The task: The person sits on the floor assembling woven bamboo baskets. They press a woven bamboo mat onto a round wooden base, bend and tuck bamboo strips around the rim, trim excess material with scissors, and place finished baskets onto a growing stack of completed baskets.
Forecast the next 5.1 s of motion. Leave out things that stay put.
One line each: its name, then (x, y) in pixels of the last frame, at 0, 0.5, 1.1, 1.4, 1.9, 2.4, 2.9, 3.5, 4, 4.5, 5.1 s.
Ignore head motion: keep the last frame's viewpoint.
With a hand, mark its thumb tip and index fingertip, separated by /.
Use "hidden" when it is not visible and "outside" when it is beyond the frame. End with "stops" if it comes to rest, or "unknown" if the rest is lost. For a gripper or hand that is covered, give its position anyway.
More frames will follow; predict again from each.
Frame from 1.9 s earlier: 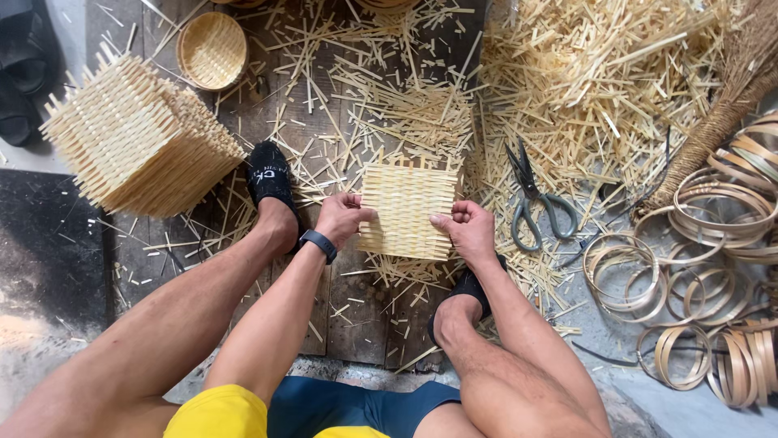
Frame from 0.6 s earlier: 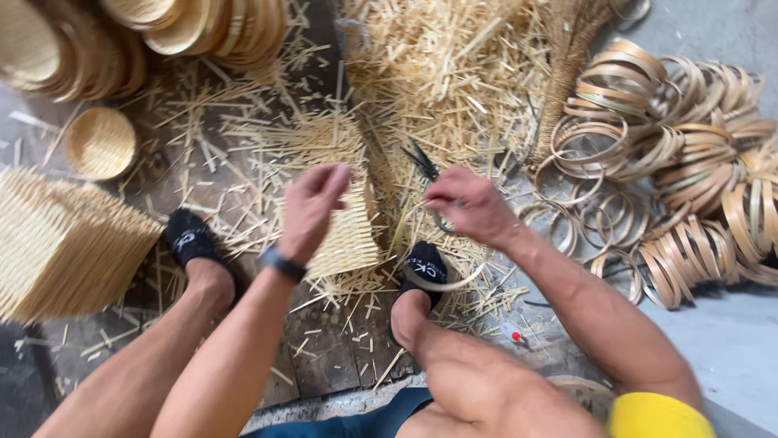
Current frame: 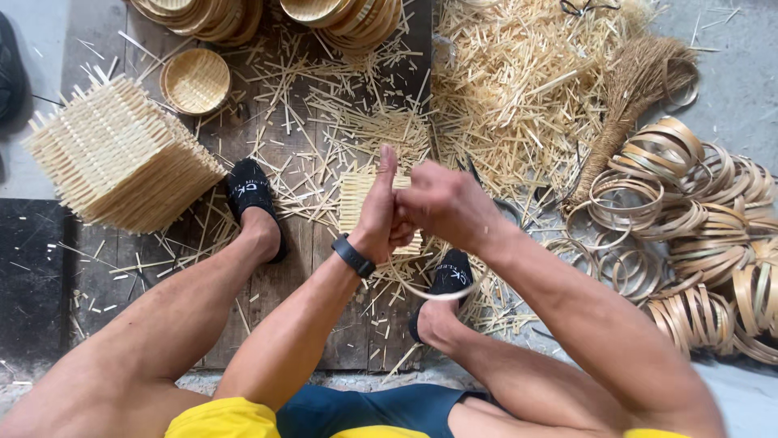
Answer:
woven bamboo mat: (365, 209) (365, 209) (365, 209) (365, 209) (365, 209) (365, 209) (365, 209) (388, 214) (386, 213) (390, 200) hidden
thin bamboo ring: (438, 258) (400, 204) (385, 216) (381, 219) (379, 217) (383, 219) (383, 223) (388, 226) (386, 225) (384, 200) (389, 206)
large metal scissors: (486, 195) (486, 195) (486, 195) (486, 195) (486, 195) (486, 195) (486, 195) (486, 195) (486, 195) (486, 195) (485, 220)
left hand: (381, 151)/(388, 209) (376, 155)/(369, 169) (357, 192)/(354, 190) (349, 212)/(347, 208) (351, 209)/(345, 203) (355, 212)/(348, 206) (356, 213)/(352, 207) (393, 189)/(390, 191) (392, 192)/(386, 191) (378, 238)/(393, 236) (389, 226)/(402, 192)
right hand: (399, 202)/(414, 200) (445, 160)/(445, 189) (419, 201)/(422, 199) (410, 215)/(414, 207) (406, 212)/(412, 208) (411, 216)/(417, 208) (414, 211)/(417, 210) (383, 252)/(381, 271) (407, 203)/(412, 212) (505, 232)/(514, 227) (472, 252)/(476, 242)

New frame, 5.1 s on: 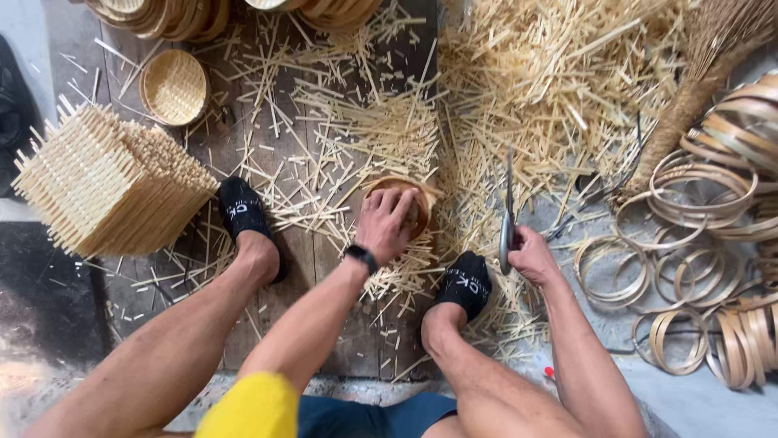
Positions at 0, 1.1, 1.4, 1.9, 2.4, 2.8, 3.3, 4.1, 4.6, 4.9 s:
thin bamboo ring: (396, 207) (379, 212) (379, 212) (384, 207) (389, 207) (391, 207) (391, 213) stops
round wooden mold with block handle: (399, 208) (379, 209) (379, 209) (385, 206) (393, 208) (393, 209) (396, 216) stops
large metal scissors: (508, 219) (461, 220) (473, 223) (458, 213) (461, 211) (462, 208) (453, 208) (460, 207) (452, 207) (463, 212)
left hand: (400, 226)/(410, 190) (347, 195)/(418, 193) (341, 196)/(418, 194) (411, 215)/(367, 188) (402, 225)/(384, 192) (392, 231)/(398, 196) (389, 240)/(408, 209) (398, 232)/(415, 208) (395, 232)/(397, 193) (381, 233)/(407, 202)
right hand: (496, 250)/(501, 237) (463, 235)/(485, 215) (486, 229)/(497, 222) (476, 221)/(487, 216) (470, 221)/(490, 213) (472, 222)/(487, 209) (469, 219)/(482, 206) (465, 225)/(487, 208) (465, 222)/(482, 208) (475, 225)/(491, 213)

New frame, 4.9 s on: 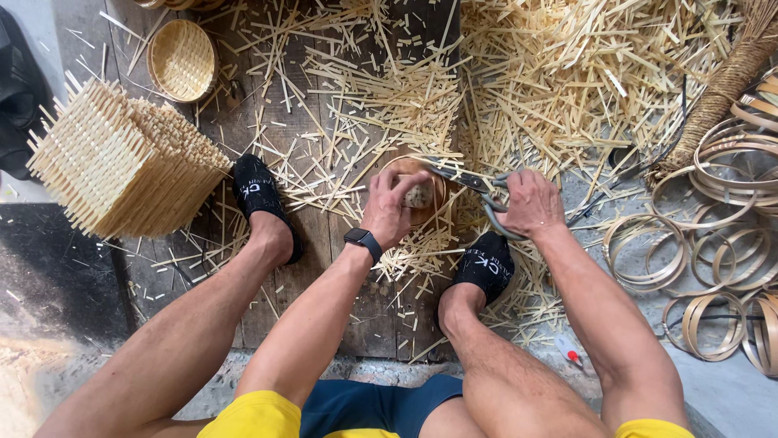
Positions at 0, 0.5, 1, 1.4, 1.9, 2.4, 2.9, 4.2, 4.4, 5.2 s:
woven bamboo mat: hidden hidden hidden hidden hidden (448, 186) (376, 165) hidden hidden hidden
thin bamboo ring: (412, 191) (423, 195) (428, 207) (428, 206) (430, 199) (448, 188) (376, 165) hidden hidden hidden
round wooden mold with block handle: (416, 192) (423, 195) (428, 211) (428, 203) (429, 198) (456, 206) (477, 198) (424, 175) (424, 175) hidden
large metal scissors: (485, 187) (528, 169) stops
woven bamboo mat: (91, 151) (91, 151) (91, 151) (91, 151) (91, 151) (91, 151) (91, 151) (88, 145) (85, 138) (412, 189)
left hand: (398, 210)/(426, 178) (424, 220)/(412, 178) (414, 184)/(408, 177) (406, 178)/(404, 176) (407, 211)/(408, 210) (446, 182)/(445, 171) (367, 120)/(365, 125) (158, 183)/(110, 137) (112, 157)/(100, 137) (397, 204)/(375, 173)
right hand: (497, 202)/(514, 188) (520, 191)/(553, 182) (453, 196)/(455, 193) (457, 194)/(455, 196) (453, 209)/(451, 215) (438, 217)/(451, 212) (489, 209)/(478, 202) (457, 199)/(453, 204) (464, 200)/(459, 204) (445, 188)/(450, 181)

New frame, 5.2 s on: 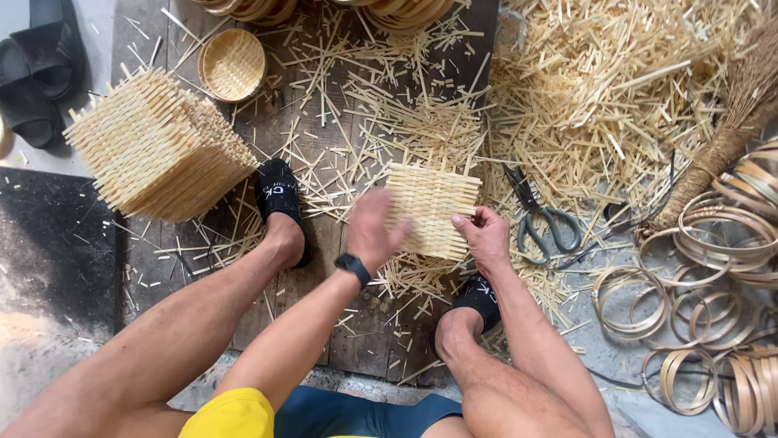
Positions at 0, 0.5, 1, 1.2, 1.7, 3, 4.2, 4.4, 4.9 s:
thin bamboo ring: (630, 301) (630, 301) (630, 301) (632, 298) (575, 236) (445, 230) (426, 209) stops
left hand: (407, 226)/(391, 194) (384, 209)/(378, 203) (355, 181)/(336, 165) (362, 170)/(343, 145) (538, 265)/(546, 245) (403, 157)/(400, 176) (392, 194)/(391, 190) stops
right hand: (454, 218)/(458, 212) (447, 215)/(455, 210) (584, 318)/(597, 315) (608, 315)/(613, 317) (566, 258)/(564, 247) (520, 178)/(492, 201) (461, 210)/(466, 203) stops

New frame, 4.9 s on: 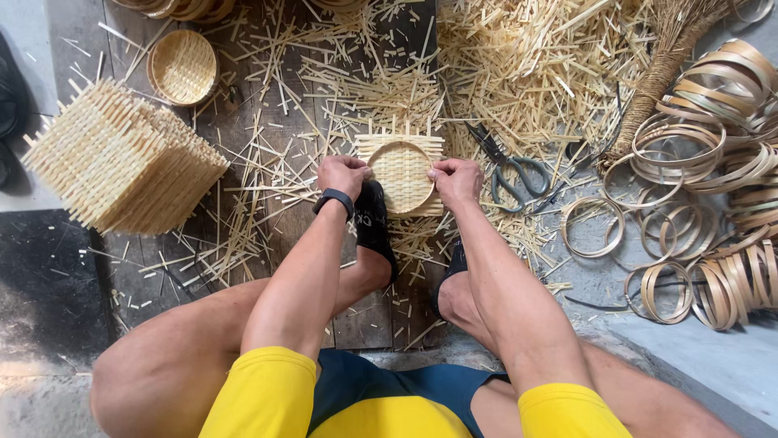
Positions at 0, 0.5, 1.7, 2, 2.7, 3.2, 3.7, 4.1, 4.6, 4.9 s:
round wooden mold with block handle: hidden hidden hidden hidden hidden (401, 150) (398, 182) stops
large metal scissors: (503, 161) (503, 161) (503, 161) (503, 161) (503, 161) (503, 161) (499, 166) (496, 186) (444, 208) (464, 197)
woven bamboo mat: (399, 173) (399, 173) (411, 173) (409, 177) (404, 178) (421, 162) hidden hidden hidden hidden
thin bamboo ring: (399, 178) (402, 181) (410, 185) (408, 186) (405, 192) (403, 157) (393, 184) stops
left hand: (367, 169)/(363, 166) (369, 171)/(366, 170) (410, 148)/(407, 146) (409, 146)/(405, 151) (410, 145)/(402, 156) (399, 175)/(407, 174) (420, 186)/(396, 162) (414, 188)/(415, 170) (408, 200)/(391, 167) (412, 205)/(403, 172)
right hand: (431, 173)/(435, 166) (432, 175)/(437, 168) (400, 215)/(398, 230) (413, 213)/(405, 224) (424, 164)/(434, 181) (617, 139)/(628, 140) (509, 202)/(522, 173) (488, 218)/(496, 212) (431, 219)/(440, 237) (462, 214)/(486, 205)

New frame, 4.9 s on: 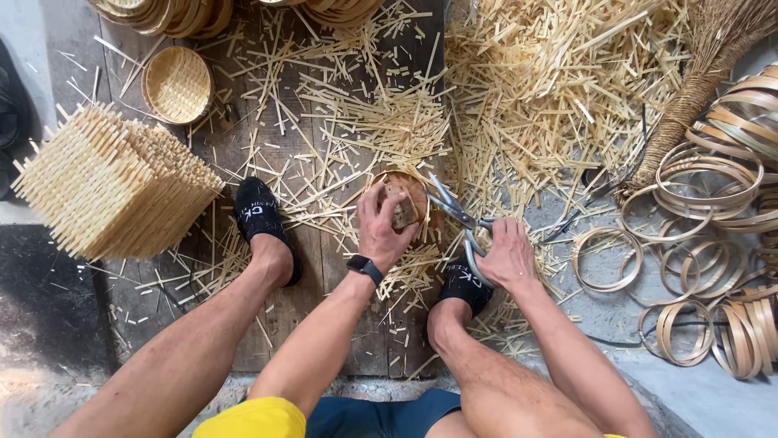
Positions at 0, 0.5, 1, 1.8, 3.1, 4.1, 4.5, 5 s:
round wooden mold with block handle: (400, 204) (411, 209) (415, 210) (410, 211) (412, 205) (413, 211) (420, 224) (420, 223)
large metal scissors: (468, 223) (471, 207) (468, 202) (462, 198) (461, 198) (516, 182) stops
thin bamboo ring: (397, 202) (408, 206) (411, 208) (407, 208) (410, 205) (415, 209) (420, 222) (420, 223)
left hand: (414, 228)/(405, 196) (411, 234)/(416, 200) (417, 231)/(414, 197) (400, 231)/(420, 210) (401, 225)/(412, 190) (398, 188)/(383, 175) (401, 203)/(394, 196) (399, 198)/(394, 193)
right hand: (466, 240)/(492, 231) (478, 223)/(502, 215) (481, 215)/(498, 204) (480, 211)/(495, 200) (482, 211)/(495, 200) (497, 211)/(519, 190) (441, 209)/(445, 202) (441, 207)/(447, 201)

